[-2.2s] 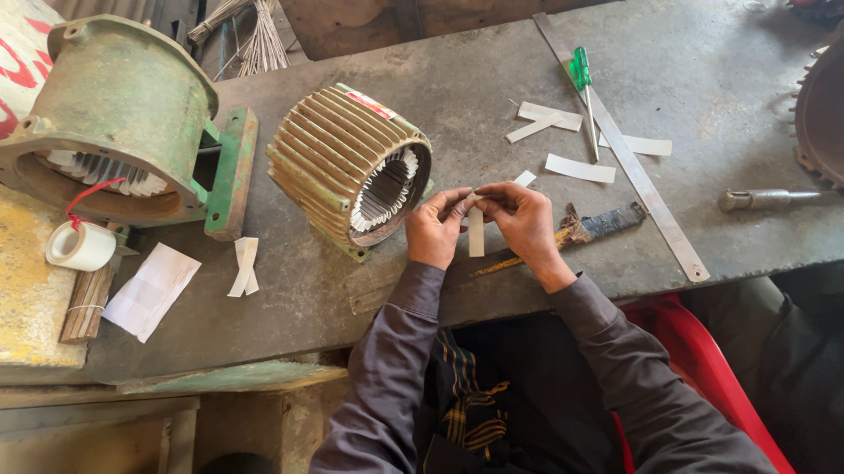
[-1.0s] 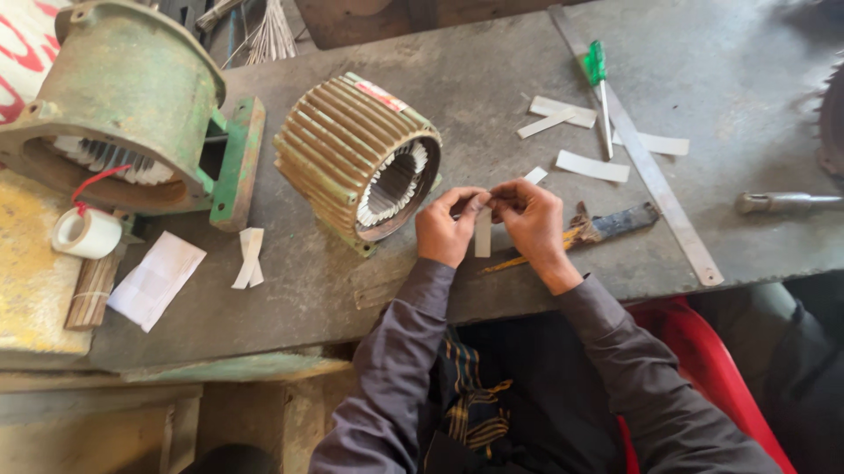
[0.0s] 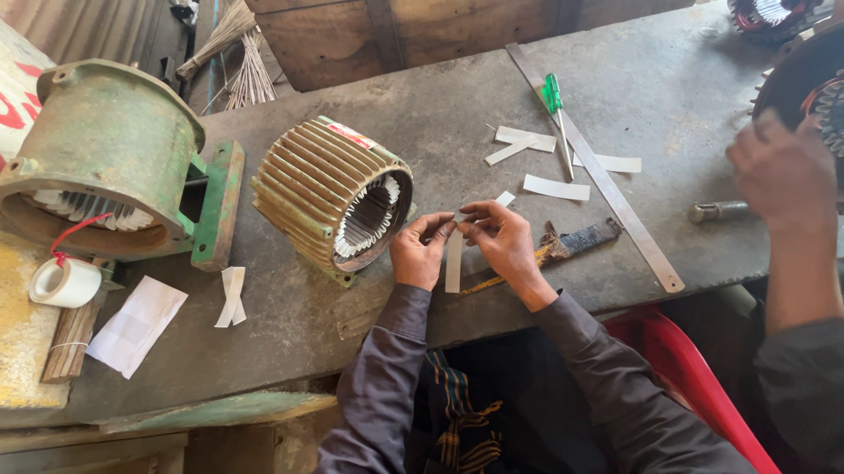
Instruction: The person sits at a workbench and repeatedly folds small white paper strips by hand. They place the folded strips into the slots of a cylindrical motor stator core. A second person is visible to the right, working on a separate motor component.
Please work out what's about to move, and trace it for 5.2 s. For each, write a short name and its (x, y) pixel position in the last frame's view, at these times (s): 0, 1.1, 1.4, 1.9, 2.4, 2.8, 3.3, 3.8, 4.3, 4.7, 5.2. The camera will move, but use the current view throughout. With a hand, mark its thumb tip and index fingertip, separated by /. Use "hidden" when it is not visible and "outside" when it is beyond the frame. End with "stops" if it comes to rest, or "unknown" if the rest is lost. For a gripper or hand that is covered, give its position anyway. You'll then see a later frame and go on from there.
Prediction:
white paper strip: (454, 259) (468, 252) (464, 251) (463, 253) (462, 253) (461, 253) (460, 253) (458, 255) (465, 257) (471, 221) (448, 223)
left hand: (453, 223)/(450, 215) (453, 224)/(454, 215) (450, 224)/(450, 213) (452, 224)/(451, 214) (451, 222)/(449, 215) (452, 221)/(448, 217) (450, 220)/(453, 216) (451, 222)/(451, 221) (454, 224)/(455, 223) (466, 234)/(461, 226) (455, 224)/(449, 222)
right hand: (463, 226)/(463, 215) (464, 222)/(464, 214) (460, 223)/(461, 213) (462, 222)/(463, 214) (463, 219)/(463, 214) (463, 219)/(463, 213) (465, 218)/(466, 215) (465, 221)/(463, 217) (464, 220)/(464, 219) (492, 199)/(486, 203) (460, 223)/(462, 214)

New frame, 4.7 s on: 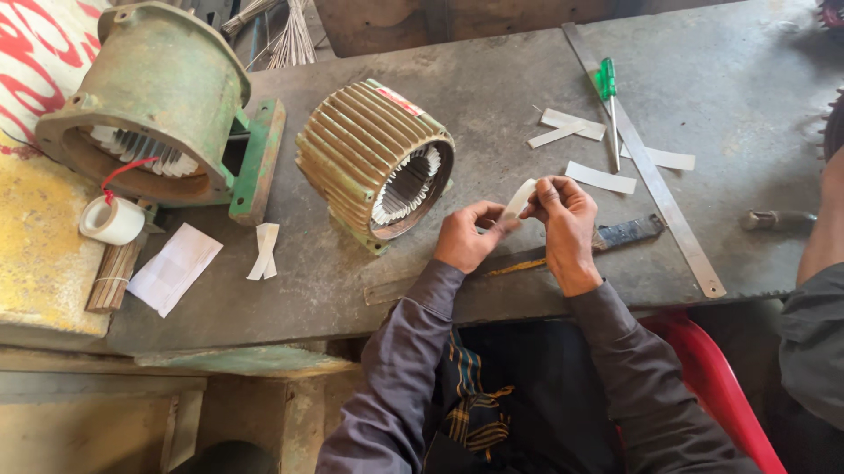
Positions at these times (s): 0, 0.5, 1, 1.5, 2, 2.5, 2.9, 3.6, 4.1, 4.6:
white paper strip: (517, 204) (494, 204) (495, 235) (502, 237) (506, 237) (504, 234) (505, 237) (502, 239) (507, 240) (511, 238)
left hand: (511, 217)/(505, 208) (500, 205)/(493, 203) stops
right hand: (542, 183)/(535, 187) (507, 204)/(510, 195) (506, 207)/(505, 190) (506, 208)/(508, 202) (508, 207)/(508, 201) (507, 210)/(506, 198) (509, 208)/(509, 199) stops

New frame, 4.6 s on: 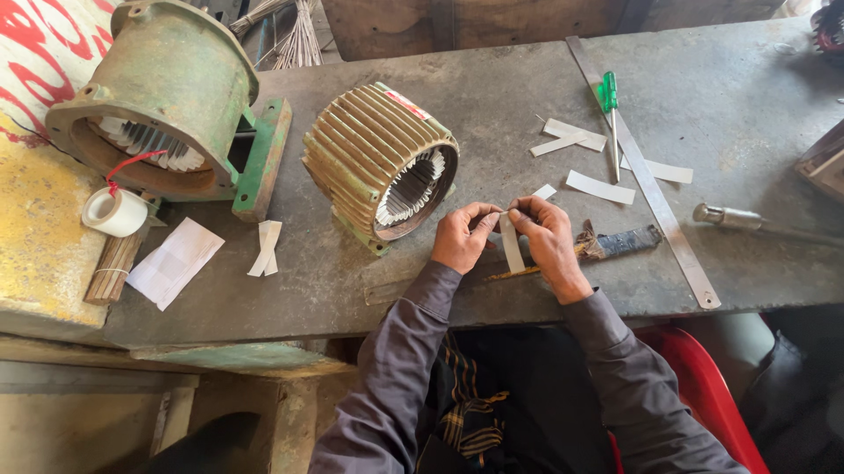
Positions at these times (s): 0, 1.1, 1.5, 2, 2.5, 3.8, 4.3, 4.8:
white paper strip: (510, 242) (272, 259) stops
white paper strip: (542, 194) (542, 194) (523, 218) (504, 194) (505, 223) stops
left hand: (496, 214)/(500, 212) (245, 229)/(222, 218) (453, 240)/(457, 230) (500, 193)/(497, 183) (505, 197)/(501, 191) stops
right hand: (513, 211)/(509, 211) (549, 193)/(549, 178) (542, 214)/(529, 196) (530, 204)/(519, 189) (516, 196)/(515, 182) (517, 201)/(519, 197) (520, 202)/(518, 196) (513, 202)/(513, 193)

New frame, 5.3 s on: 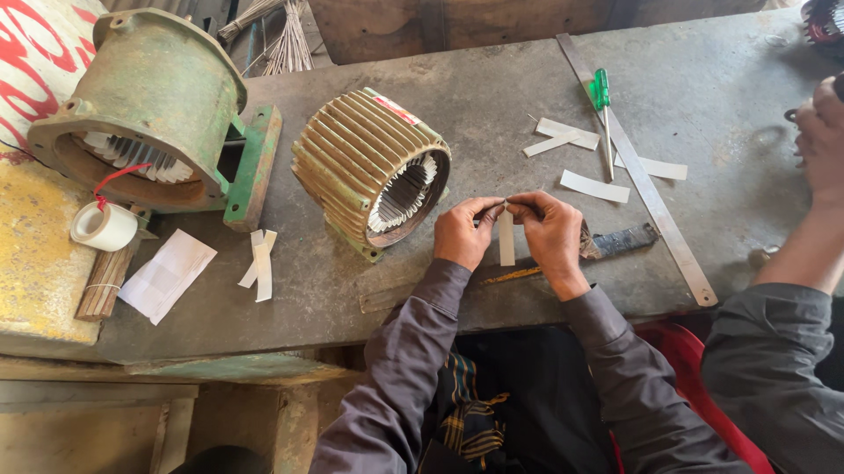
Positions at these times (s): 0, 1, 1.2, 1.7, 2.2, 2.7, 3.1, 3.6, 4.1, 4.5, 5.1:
white paper strip: (506, 237) (504, 241) (506, 243) (505, 243) (516, 207) (506, 214) (500, 225) (499, 236) stops
left hand: (501, 208)/(500, 198) (501, 209)/(498, 204) (500, 210)/(498, 205) (499, 210)/(497, 206) (513, 220)/(508, 213) (501, 209)/(498, 208) (501, 209)/(499, 199) (497, 206)/(499, 199) (501, 205)/(500, 202) (500, 210)/(501, 199) (493, 211)/(496, 201)
right hand: (512, 205)/(513, 197) (512, 206)/(513, 201) (513, 208)/(514, 201) (511, 207)/(514, 202) (540, 186)/(535, 190) (517, 199)/(524, 176) (514, 204)/(517, 192) (509, 209)/(509, 202) stops

